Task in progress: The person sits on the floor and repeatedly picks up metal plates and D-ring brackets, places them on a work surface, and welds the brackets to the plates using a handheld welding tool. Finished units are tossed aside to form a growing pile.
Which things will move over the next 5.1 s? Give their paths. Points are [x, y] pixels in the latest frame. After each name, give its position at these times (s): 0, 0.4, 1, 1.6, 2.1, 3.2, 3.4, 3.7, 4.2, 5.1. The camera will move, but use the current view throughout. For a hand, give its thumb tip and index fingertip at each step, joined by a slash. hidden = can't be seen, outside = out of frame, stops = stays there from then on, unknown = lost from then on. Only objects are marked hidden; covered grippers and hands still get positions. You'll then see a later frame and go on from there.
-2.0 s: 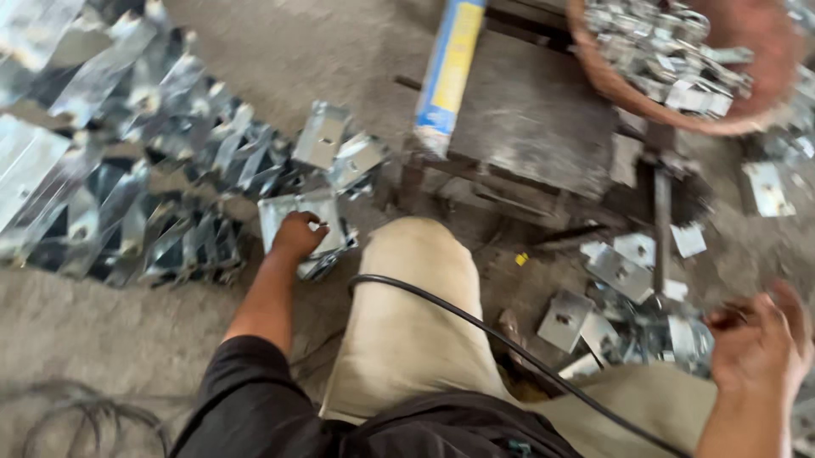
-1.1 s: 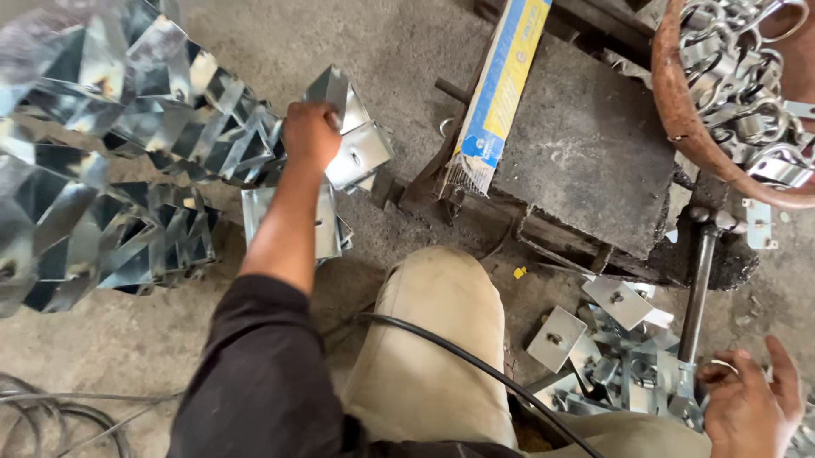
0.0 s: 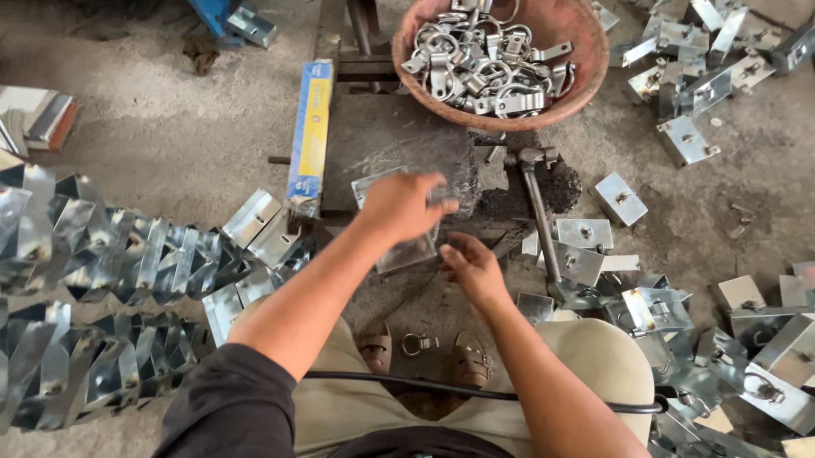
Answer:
slotted metal box plate: [399, 226] [376, 203] [383, 230] [383, 230] [384, 221] [401, 215] [406, 214] [396, 219] [359, 165] [383, 165]
metal D-ring bracket: hidden hidden [500, 103] [367, 183] [364, 196] [379, 198] [384, 197] [374, 206] [348, 171] [375, 162]
ball-peen hammer: [537, 204] [537, 204] [537, 204] [519, 191] [516, 182] [506, 210] [484, 242] [457, 227] [522, 190] [528, 206]
left hand: [455, 210]/[440, 187] [531, 86]/[493, 74] [511, 119]/[487, 119] [365, 161]/[365, 163] [360, 169]/[357, 166] [368, 177]/[359, 162] [371, 175]/[366, 168] [368, 182]/[361, 172] [366, 221]/[361, 201] [372, 159]/[365, 151]
right hand: [445, 251]/[448, 237] [441, 253]/[446, 232] [469, 234]/[472, 218] [517, 221]/[538, 205] [510, 220]/[524, 209] [478, 288]/[481, 267] [455, 288]/[464, 276] [464, 270]/[475, 262] [530, 235]/[539, 213] [626, 384]/[611, 383]

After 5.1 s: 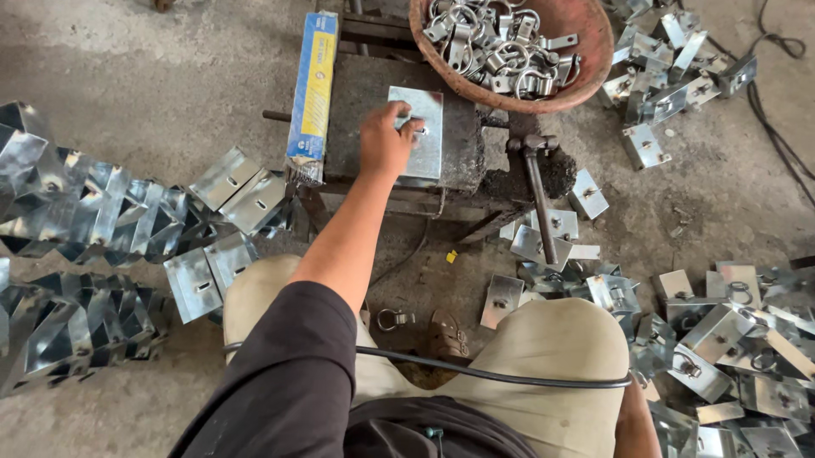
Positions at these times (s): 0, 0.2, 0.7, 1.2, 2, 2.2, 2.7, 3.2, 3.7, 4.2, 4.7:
welding electrode holder with cable: hidden [664, 332] [588, 214] [513, 201] [500, 197] [499, 197] [500, 196] [497, 193] [511, 192] [501, 195] [496, 192]
left hand: [415, 123]/[409, 114] [413, 122]/[412, 113] [426, 122]/[424, 116] [427, 126]/[425, 119] [429, 122]/[425, 117] [430, 123]/[428, 119] [430, 123]/[427, 118] [423, 123]/[423, 121] [423, 120]/[423, 115] [427, 124]/[424, 120] [427, 125]/[422, 123]
right hand: [613, 355]/[597, 354] [673, 327]/[673, 319] [623, 197]/[605, 201] [479, 214]/[516, 188] [466, 212]/[500, 185] [464, 212]/[497, 186] [466, 212]/[500, 186] [466, 211]/[495, 186] [471, 204]/[510, 174] [466, 210]/[499, 181] [464, 209]/[497, 181]

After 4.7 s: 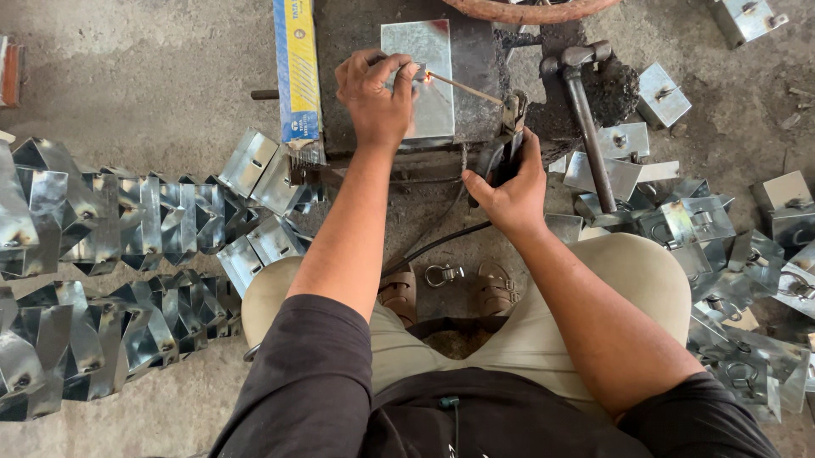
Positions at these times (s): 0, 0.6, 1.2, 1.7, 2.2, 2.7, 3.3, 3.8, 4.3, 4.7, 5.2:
welding electrode holder with cable: [507, 145] [507, 154] [509, 152] [497, 159] [507, 153] [501, 153] [497, 154] [518, 143] [505, 143] [502, 144] [509, 139]
left hand: [417, 69]/[410, 68] [414, 70]/[409, 65] [394, 57]/[391, 42] [396, 54]/[389, 36] [392, 56]/[365, 45] [392, 55]/[387, 41] stops
right hand: [467, 173]/[508, 129] [476, 169]/[502, 141] [475, 173]/[517, 138] [467, 178]/[497, 139] [469, 173]/[510, 136] [469, 179]/[507, 137] [464, 180]/[504, 138] [475, 166]/[534, 117] [471, 170]/[523, 122] [470, 171]/[517, 124] [473, 167]/[522, 120]

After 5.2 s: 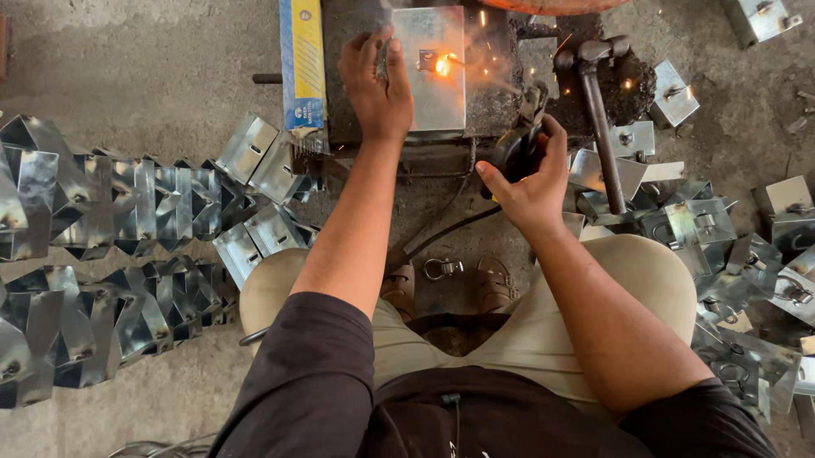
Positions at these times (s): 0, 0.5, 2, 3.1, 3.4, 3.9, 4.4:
slotted metal box plate: [429, 69] [429, 70] [437, 105] [419, 101] [419, 96] [420, 91] [421, 86]
metal D-ring bracket: [428, 61] [428, 61] [445, 114] [420, 109] [424, 103] hidden hidden
welding electrode holder with cable: [520, 137] [512, 141] [610, 143] [580, 136] [545, 139] [533, 136] [534, 146]
left hand: [396, 47]/[389, 32] [396, 47]/[391, 31] [369, 161]/[440, 143] [368, 162]/[354, 74] [369, 157]/[355, 66] [369, 152]/[358, 64] [370, 146]/[356, 57]
right hand: [481, 165]/[534, 118] [476, 170]/[530, 120] [584, 133]/[609, 112] [565, 166]/[600, 115] [533, 170]/[559, 124] [523, 165]/[537, 124] [525, 164]/[533, 125]

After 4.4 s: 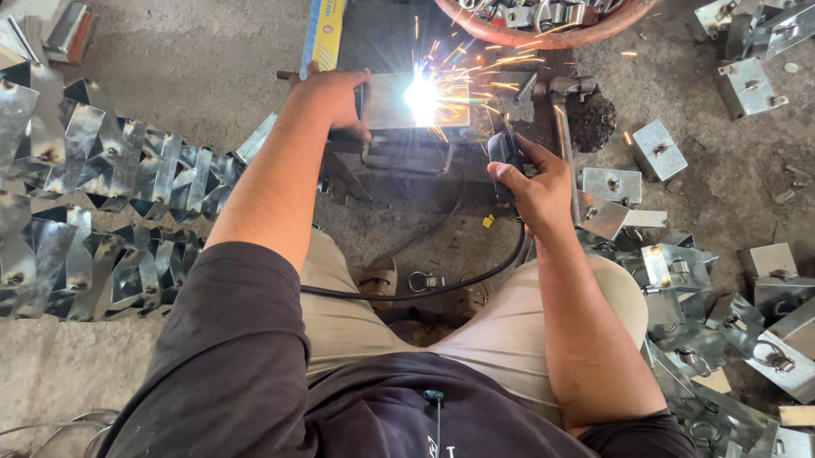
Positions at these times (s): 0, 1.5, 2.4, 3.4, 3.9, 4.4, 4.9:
slotted metal box plate: [418, 100] [388, 112] stops
welding electrode holder with cable: [504, 155] [413, 183] [336, 191] [342, 187] [339, 183] [527, 157] [710, 331]
left hand: [365, 144]/[366, 70] [426, 254]/[426, 229] [435, 247]/[445, 234] [434, 251]/[441, 232] [434, 251]/[439, 230] [381, 288]/[387, 251] [362, 189]/[331, 111]
right hand: [495, 169]/[506, 138] [424, 213]/[427, 177] [344, 223]/[337, 188] [352, 216]/[345, 181] [347, 213]/[341, 177] [535, 182]/[545, 130] [745, 347]/[711, 321]

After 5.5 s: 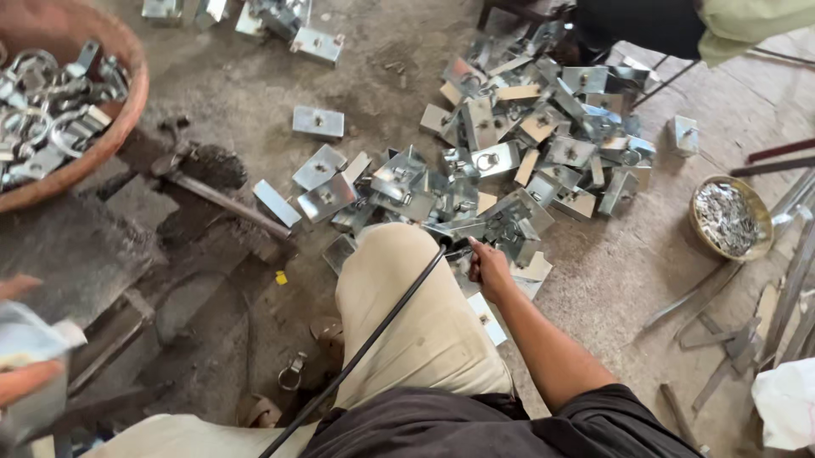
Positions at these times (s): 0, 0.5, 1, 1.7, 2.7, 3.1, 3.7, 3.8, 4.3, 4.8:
slotted metal box plate: [28, 363] [521, 73] [521, 73] hidden hidden hidden hidden hidden hidden hidden
welding electrode holder with cable: [460, 248] [465, 248] [487, 266] hidden hidden hidden hidden hidden hidden hidden
slotted metal box plate: hidden hidden hidden outside outside [132, 316] [154, 314] [185, 311] [163, 310] [163, 310]
metal D-ring bracket: hidden hidden hidden hidden hidden hidden hidden hidden [83, 102] [91, 151]
left hand: [132, 357]/[104, 285] [423, 174]/[386, 113] [170, 419]/[159, 388] outside outside [82, 363]/[102, 344] [134, 146]/[95, 132] [136, 103]/[93, 97] [149, 117]/[94, 103] [92, 149]/[103, 158]
right hand: [474, 239]/[477, 260] [484, 243]/[491, 258] [498, 224]/[499, 237] [296, 212]/[307, 218] [234, 232]/[241, 225] [237, 222]/[241, 221] [200, 309]/[192, 279] [202, 302]/[194, 278] [203, 253]/[197, 238] [211, 212]/[218, 170]

